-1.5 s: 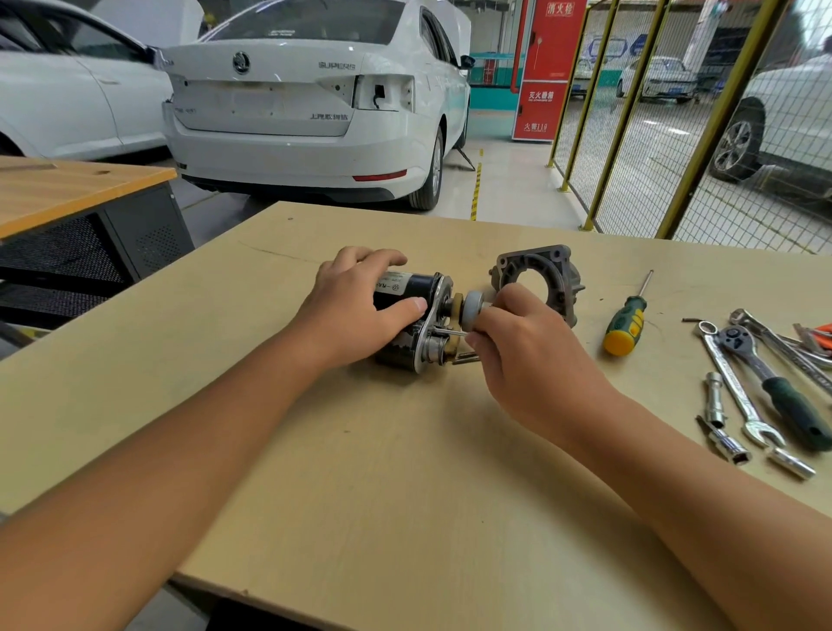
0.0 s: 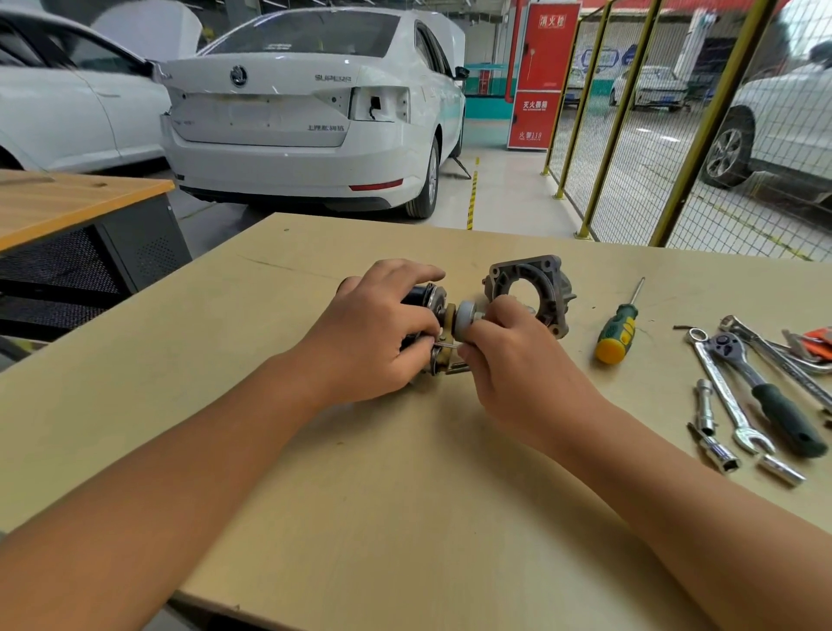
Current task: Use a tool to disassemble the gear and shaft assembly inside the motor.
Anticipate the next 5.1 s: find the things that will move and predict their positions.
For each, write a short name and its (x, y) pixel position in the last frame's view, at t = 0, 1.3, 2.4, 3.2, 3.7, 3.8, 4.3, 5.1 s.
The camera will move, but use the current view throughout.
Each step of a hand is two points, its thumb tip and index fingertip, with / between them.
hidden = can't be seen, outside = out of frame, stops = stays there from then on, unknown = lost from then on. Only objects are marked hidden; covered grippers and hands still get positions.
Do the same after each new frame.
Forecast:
black starter motor with gear shaft: (424, 325) (417, 323) (408, 329) (405, 329) (405, 328) (404, 327) (412, 334) (417, 336)
left hand: (425, 340)/(429, 345) (427, 341)/(432, 343) (423, 371)/(439, 340) (408, 377)/(419, 269) (410, 368)/(416, 281) (412, 368)/(420, 285) (424, 377)/(433, 290) (427, 382)/(441, 291)
right hand: (462, 338)/(475, 345) (457, 351)/(472, 344) (463, 339)/(474, 348) (464, 337)/(467, 342) (459, 348)/(469, 350) (458, 343)/(468, 349) (443, 349)/(441, 349) (446, 343)/(439, 345)

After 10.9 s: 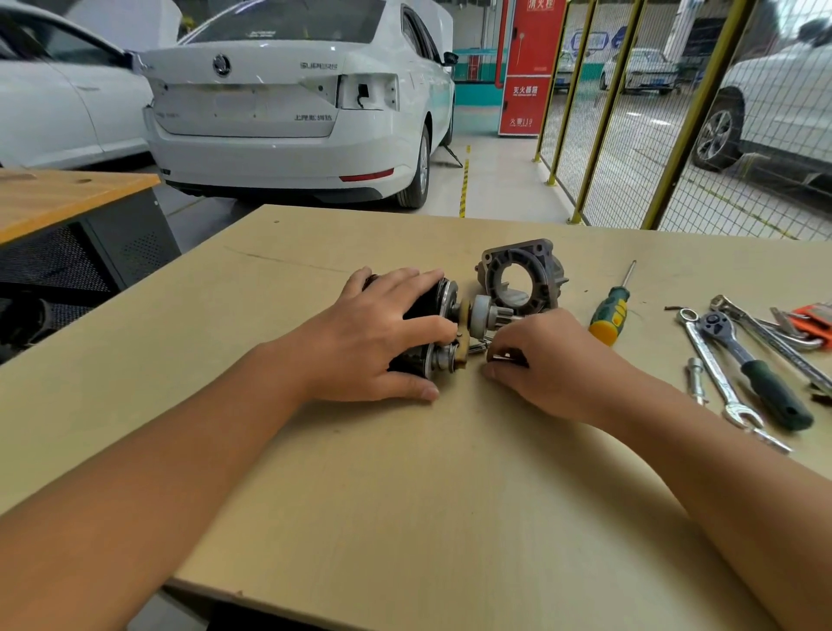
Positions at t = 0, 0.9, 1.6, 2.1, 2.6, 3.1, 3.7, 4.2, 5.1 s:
black starter motor with gear shaft: (424, 323) (386, 286) (372, 280) (370, 291) (369, 287) (362, 287) (359, 290) (360, 289) (366, 286)
thin silver hex key: (499, 356) (489, 312) (471, 339) (459, 350) (414, 291) (412, 274) (416, 285) (417, 277) (429, 282)
left hand: (442, 388)/(447, 335) (399, 248)/(405, 251) (390, 250)/(381, 215) (375, 270)/(373, 233) (376, 266)/(384, 233) (372, 270)/(383, 233) (373, 281)/(379, 229) (378, 276)/(389, 249) (385, 273)/(381, 269)
right hand: (479, 358)/(485, 355) (491, 314)/(476, 299) (462, 350)/(463, 344) (461, 355)/(451, 348) (411, 287)/(411, 304) (397, 272)/(398, 276) (387, 281)/(403, 290) (391, 267)/(395, 255) (444, 293)/(454, 295)

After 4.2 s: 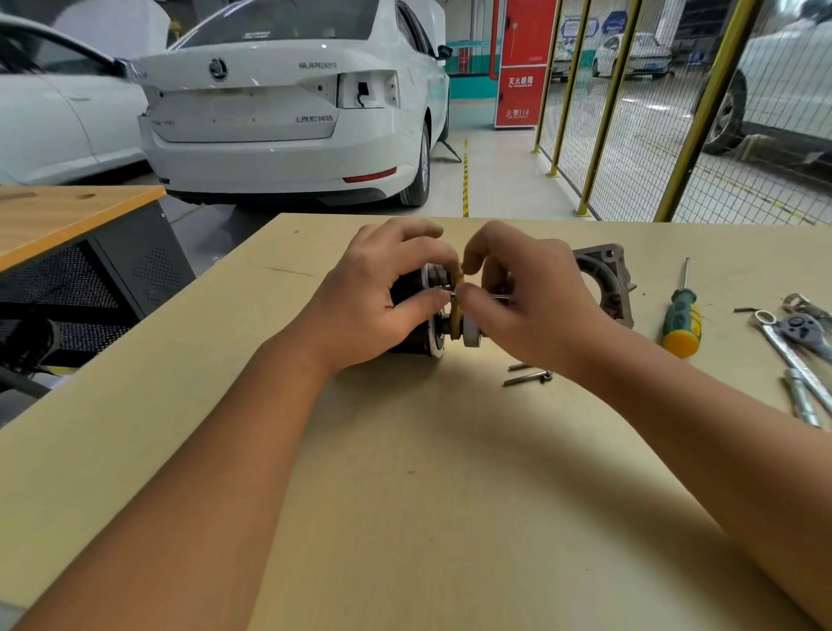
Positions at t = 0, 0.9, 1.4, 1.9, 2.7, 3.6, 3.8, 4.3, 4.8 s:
thin silver hex key: (491, 295) (496, 298) (500, 283) (496, 277) (502, 278) (501, 278) (497, 274) (496, 287) (499, 282)
left hand: (442, 294)/(450, 263) (448, 291)/(440, 285) (450, 295)/(441, 238) (453, 288)/(442, 252) stops
right hand: (460, 285)/(466, 273) (517, 310)/(523, 311) (532, 256)/(518, 290) (519, 273)/(518, 271) (546, 232)/(495, 269) (539, 292)/(522, 284) (533, 269)/(522, 282) (526, 275)/(526, 256) (531, 282)/(521, 264)

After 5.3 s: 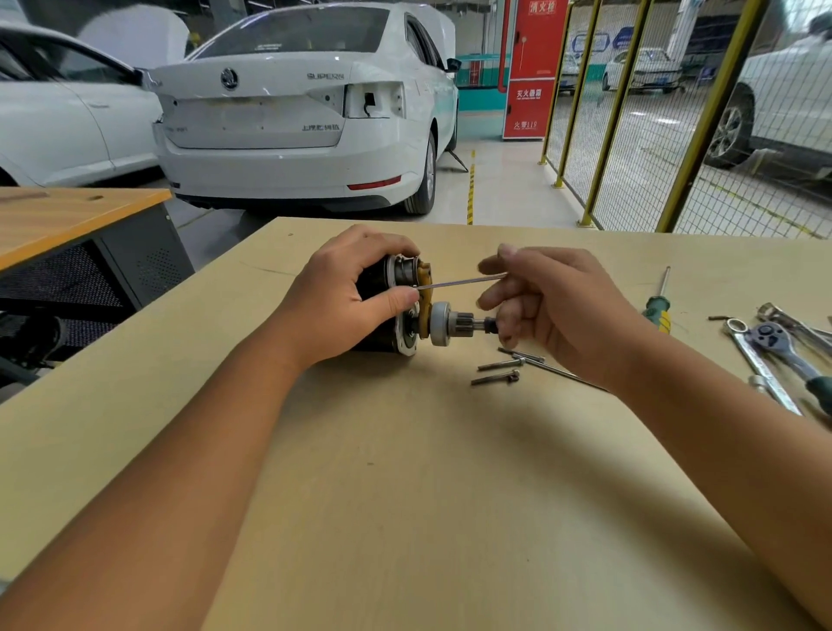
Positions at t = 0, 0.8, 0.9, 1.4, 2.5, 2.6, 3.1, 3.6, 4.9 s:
black starter motor with gear shaft: (397, 308) (396, 307) (396, 307) (396, 307) (396, 310) (395, 311) (396, 313) (395, 325) (369, 363)
thin silver hex key: (464, 281) (462, 276) (463, 279) (459, 281) (449, 291) (447, 295) (448, 295) (452, 291) (432, 327)
left hand: (413, 288)/(417, 251) (412, 289)/(416, 250) (413, 289)/(416, 248) (412, 290)/(416, 250) (413, 291)/(416, 252) (414, 293)/(417, 254) (414, 294)/(418, 255) (417, 281)/(432, 254) (403, 321)/(423, 306)
right hand: (498, 254)/(480, 275) (493, 280)/(487, 268) (488, 284)/(485, 272) (476, 270)/(477, 288) (460, 278)/(474, 299) (458, 281)/(467, 298) (454, 283)/(465, 289) (455, 289)/(469, 293) (440, 329)/(454, 332)

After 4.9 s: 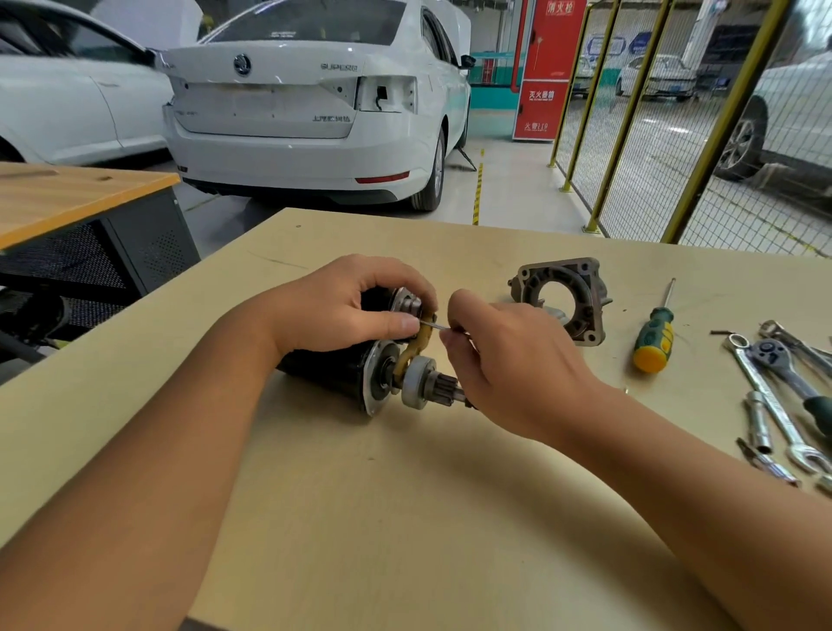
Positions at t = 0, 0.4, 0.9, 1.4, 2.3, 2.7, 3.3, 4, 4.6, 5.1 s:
black starter motor with gear shaft: (374, 359) (375, 358) (376, 355) (371, 355) (347, 376) stops
thin silver hex key: (439, 328) (455, 330) (471, 311) (466, 324) (438, 341) (440, 347) (429, 358) (452, 356) (422, 382) (431, 366)
left hand: (410, 319)/(431, 306) (422, 322)/(431, 320) (414, 309)/(424, 311) (411, 308)/(422, 312) (385, 318)/(413, 327) (398, 332)/(414, 333) (401, 321)/(408, 338) (407, 344)/(419, 355) (411, 344)/(418, 361) (425, 357)/(439, 367)
right hand: (448, 330)/(461, 334) (447, 325)/(461, 332) (489, 302)/(501, 353) (488, 341)/(487, 354) (467, 329)/(472, 353) (465, 341)/(461, 325) (443, 358)/(436, 369) (423, 359)/(436, 361) (415, 379)/(455, 413) (433, 352)/(457, 380)

